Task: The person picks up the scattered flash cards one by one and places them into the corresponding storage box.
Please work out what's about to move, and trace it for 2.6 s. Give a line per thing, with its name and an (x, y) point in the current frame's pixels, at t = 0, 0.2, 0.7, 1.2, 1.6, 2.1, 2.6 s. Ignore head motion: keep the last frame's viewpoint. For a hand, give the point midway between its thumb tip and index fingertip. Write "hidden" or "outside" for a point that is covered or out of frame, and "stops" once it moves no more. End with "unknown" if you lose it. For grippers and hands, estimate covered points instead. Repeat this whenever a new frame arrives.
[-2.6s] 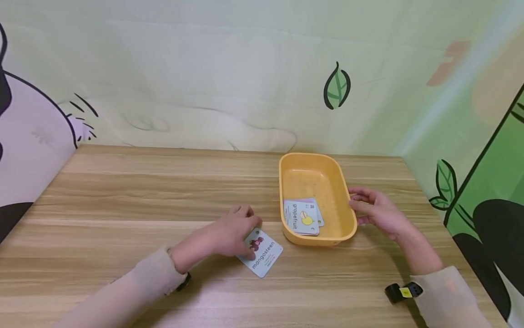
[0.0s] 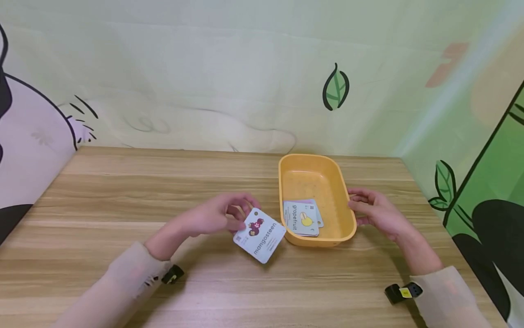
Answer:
mangosteen flash card: (260, 235) (267, 225) (282, 208) (291, 208) (295, 210) (296, 214) (304, 219)
left hand: (250, 214) (254, 208) (266, 197) (279, 195) (283, 197) (286, 199) unknown

